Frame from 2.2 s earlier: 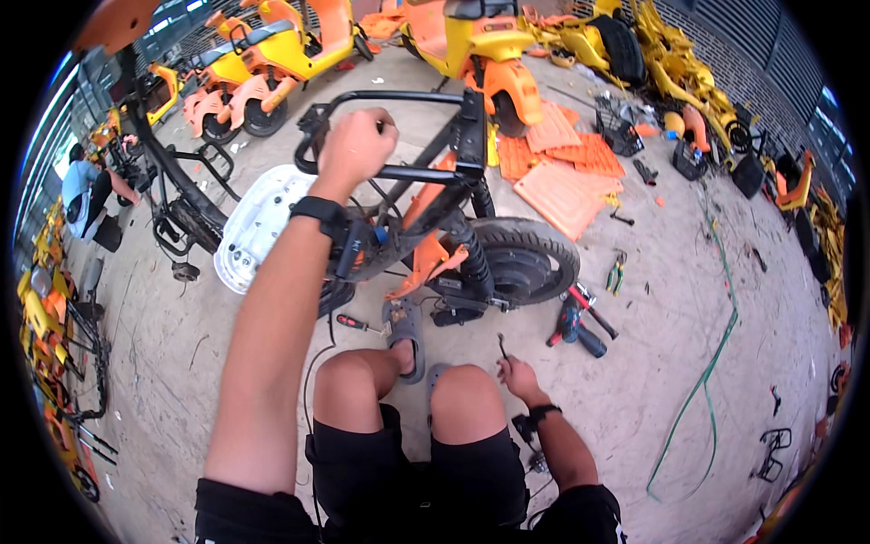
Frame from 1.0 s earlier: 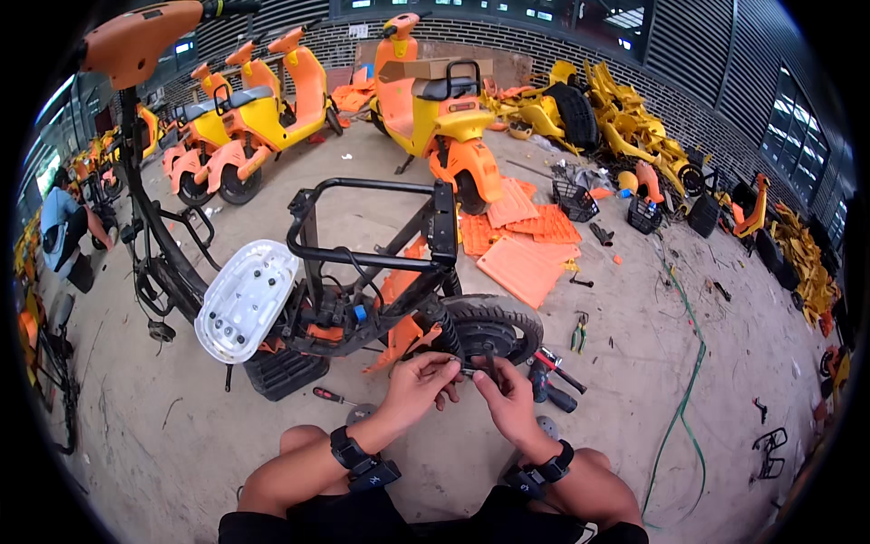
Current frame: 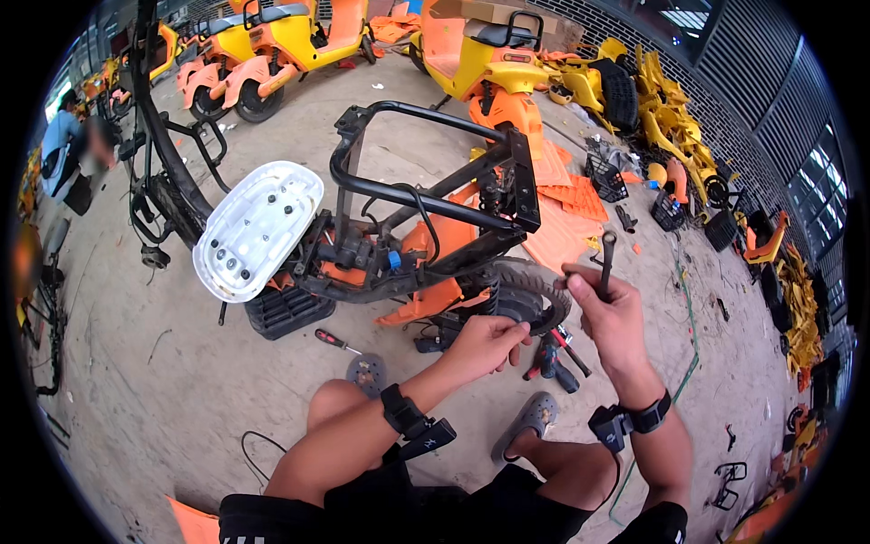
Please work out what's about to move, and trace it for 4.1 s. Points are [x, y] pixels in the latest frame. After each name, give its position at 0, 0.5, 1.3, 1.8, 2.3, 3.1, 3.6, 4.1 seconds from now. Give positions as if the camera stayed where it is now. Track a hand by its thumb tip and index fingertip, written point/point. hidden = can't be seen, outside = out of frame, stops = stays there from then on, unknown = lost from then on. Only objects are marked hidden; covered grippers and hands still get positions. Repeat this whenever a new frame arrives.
metal ring wrench: [605, 275] [559, 200] [551, 202] [554, 196] [556, 194] [554, 194] [550, 197] [545, 195]
small metal bolt: [560, 283] [531, 193] [529, 195] [527, 197] [531, 197] [528, 196] [527, 196] [519, 196]
left hand: [526, 322]/[526, 344] [547, 382]/[541, 380] [510, 404]/[501, 397] [503, 405]/[492, 397] [497, 407]/[496, 397] [500, 413]/[508, 402] stops
right hand: [569, 279]/[561, 274] [541, 206]/[538, 191] [538, 204]/[535, 190] [534, 201]/[529, 192] [538, 201]/[531, 190] [531, 201]/[533, 192] [536, 205]/[529, 192] [525, 203]/[535, 196]

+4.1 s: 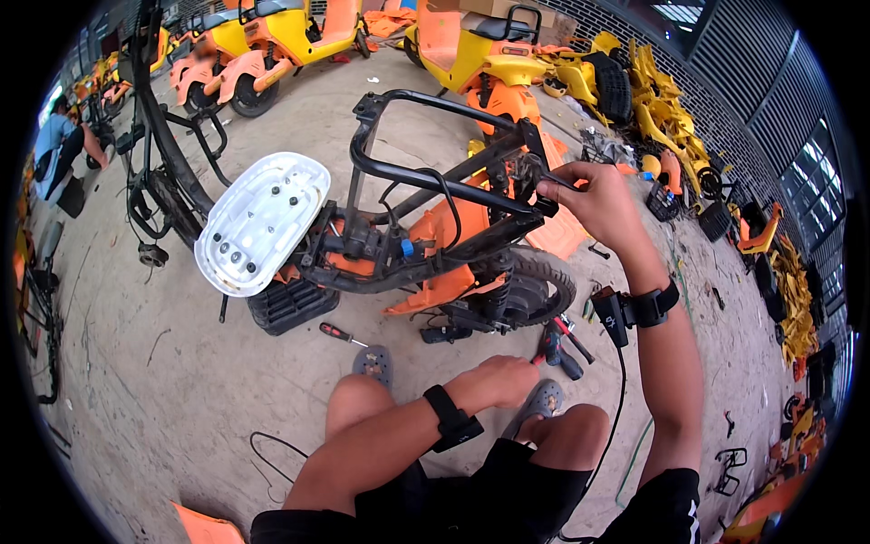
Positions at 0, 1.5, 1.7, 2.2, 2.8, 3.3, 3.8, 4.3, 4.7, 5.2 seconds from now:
metal ring wrench: [563, 182] [567, 183] [567, 184] [569, 184] [572, 184] [566, 182] [572, 183] [574, 182] [576, 183] [582, 174]
left hand: [516, 398]/[520, 387] [519, 380]/[530, 368] [519, 384]/[527, 374] [517, 383]/[521, 378] [519, 386]/[519, 379] [518, 385]/[519, 377] stops
right hand: [545, 190]/[553, 183] [556, 184]/[557, 184] [556, 184]/[556, 182] [554, 184]/[557, 183] [555, 184]/[555, 178] [555, 183]/[557, 182] [558, 182]/[563, 185] [562, 182]/[564, 177] [559, 182]/[564, 180] [566, 180]/[567, 168]

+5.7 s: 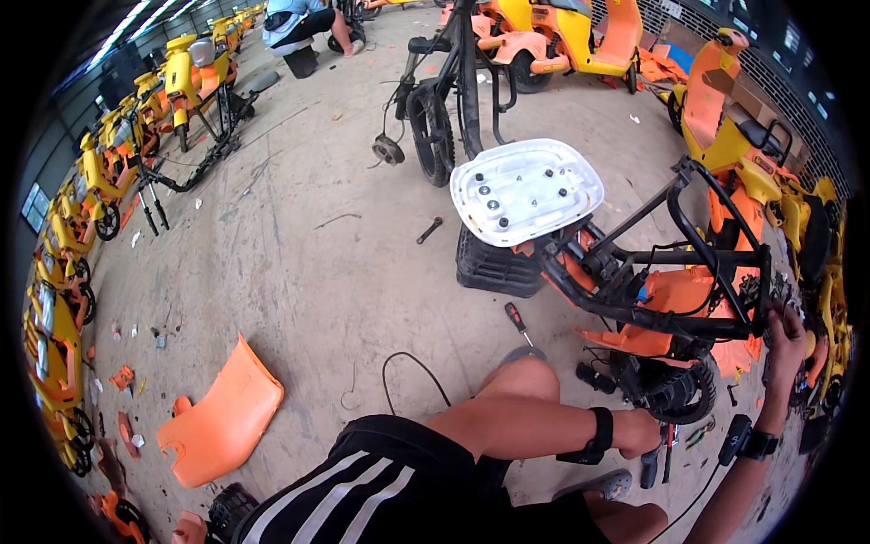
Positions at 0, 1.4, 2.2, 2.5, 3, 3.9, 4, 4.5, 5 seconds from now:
metal ring wrench: [783, 316] [776, 317] [776, 312] [773, 310] [772, 312] [671, 432] [668, 431] [673, 437] [676, 434]
black cable with blue connector: [715, 271] [715, 271] [715, 271] [715, 271] [715, 271] [713, 272] [724, 273] [743, 332] [705, 363]
left hand: [626, 444]/[632, 443] [622, 451]/[630, 449] [630, 452]/[630, 447] [631, 449]/[631, 444] [634, 442]/[636, 441] [680, 263]/[678, 269] [694, 270]/[691, 285] [707, 358]/[698, 358] [683, 408]/[678, 398]
right hand: [776, 312]/[777, 301] [764, 307]/[769, 301] [760, 308]/[764, 303] [763, 306]/[767, 300] [761, 304]/[763, 307] [680, 400]/[664, 409] [672, 405]/[657, 413] [667, 430]/[652, 438] [680, 415]/[667, 413]

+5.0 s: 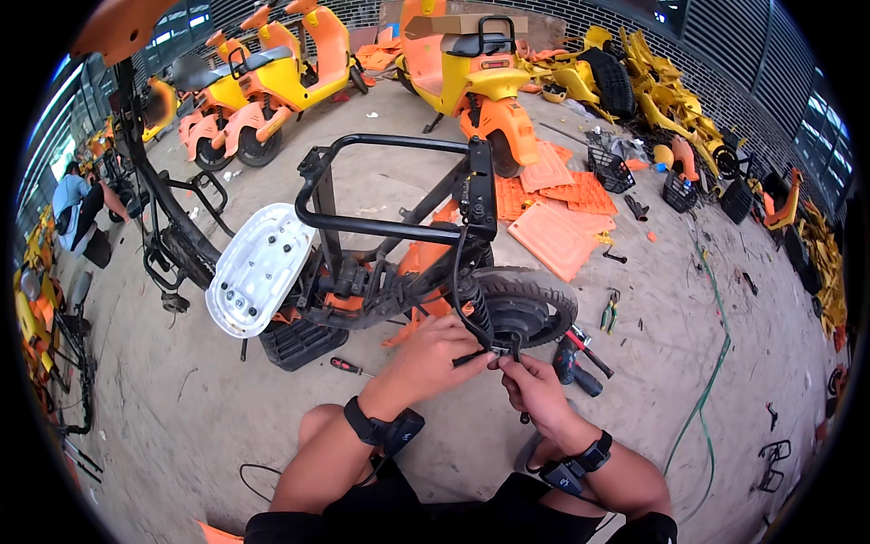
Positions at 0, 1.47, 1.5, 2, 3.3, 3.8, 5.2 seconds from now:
metal ring wrench: [519, 377] [514, 361] [513, 361] [501, 350] [474, 401] [476, 401] [492, 375]
black cable with blue connector: [461, 310] [451, 384] [450, 385] [440, 387] [462, 373] [467, 372] [468, 351]
left hand: [489, 359]/[479, 352] [489, 355]/[484, 352] [487, 356]/[483, 353] [478, 364]/[479, 357] [457, 323]/[455, 307] [452, 311]/[455, 275] [425, 334]/[423, 327]
right hand: [505, 360]/[491, 367] [501, 342]/[489, 347] [501, 343]/[489, 347] [482, 358]/[484, 353] [471, 409]/[475, 396] [478, 407]/[480, 395] [479, 382]/[489, 371]

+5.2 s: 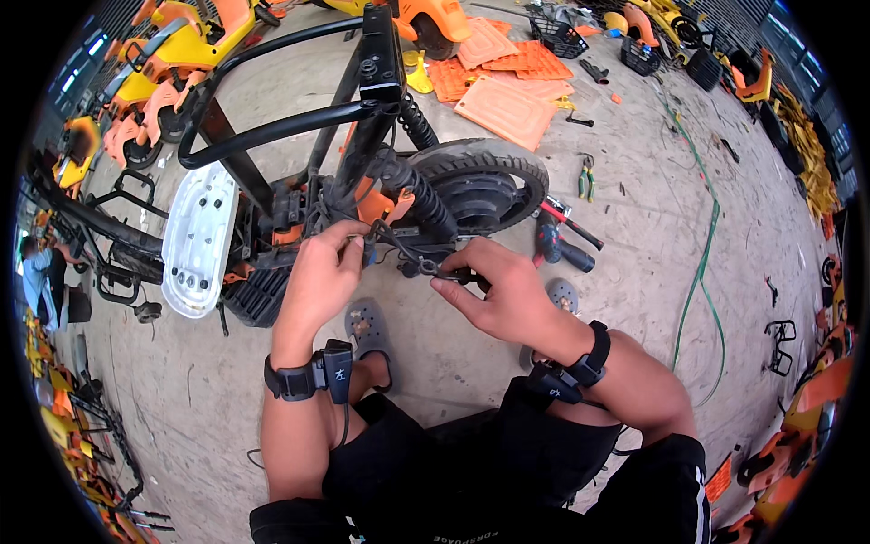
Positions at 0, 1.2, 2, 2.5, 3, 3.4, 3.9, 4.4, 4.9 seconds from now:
metal ring wrench: [454, 275] [462, 290] [463, 280] [463, 279] [460, 279] [459, 280] [458, 283] [507, 263] [592, 324]
black cable with blue connector: [408, 253] [453, 235] [444, 240] [446, 245] [443, 242] [440, 242] [440, 256] [446, 241] [450, 229]
left hand: [366, 243]/[365, 236] [373, 243]/[367, 221] [389, 227]/[378, 227] [385, 230]/[383, 225] [382, 231]/[376, 219] [373, 231]/[370, 225] [412, 261]/[404, 246] [445, 269]/[447, 239] [452, 272]/[448, 234]
right hand: [440, 286]/[449, 271] [470, 298]/[464, 280] [460, 289]/[457, 277] [462, 291]/[460, 280] [459, 290]/[457, 279] [457, 291]/[457, 279] [457, 296]/[456, 281] [493, 282]/[498, 276] [584, 325]/[598, 337]

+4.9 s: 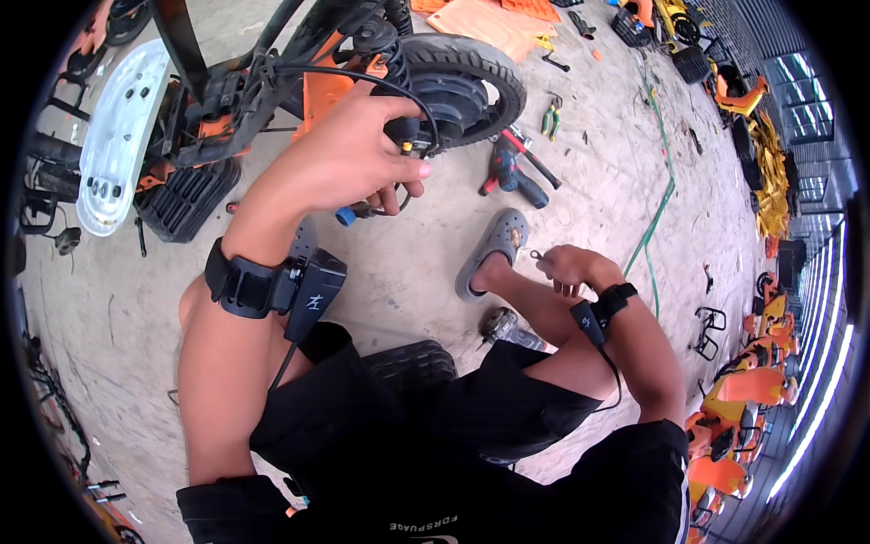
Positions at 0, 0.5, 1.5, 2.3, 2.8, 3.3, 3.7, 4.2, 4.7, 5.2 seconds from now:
metal ring wrench: [548, 262] [556, 269] [559, 268] [562, 264] [563, 263] [561, 264] [546, 271] [492, 144] outside outside
black cable with blue connector: [428, 117] [423, 114] [423, 119] [416, 123] [413, 131] [416, 118] [373, 103] [370, 128] [365, 131] [372, 126]
left hand: [425, 169]/[421, 124] [418, 178]/[414, 121] [411, 178]/[411, 112] [403, 178]/[403, 128] [408, 183]/[396, 149] [400, 180]/[404, 117] [393, 185]/[385, 173] [411, 216]/[406, 209] [412, 206]/[419, 178] [406, 199]/[409, 193]
right hand: [540, 262]/[552, 277] [551, 271]/[567, 290] [553, 270]/[570, 284] [555, 269]/[571, 282] [555, 267]/[571, 279] [553, 268]/[571, 281] [538, 273]/[550, 286] [495, 155]/[489, 141] [486, 17]/outside outside

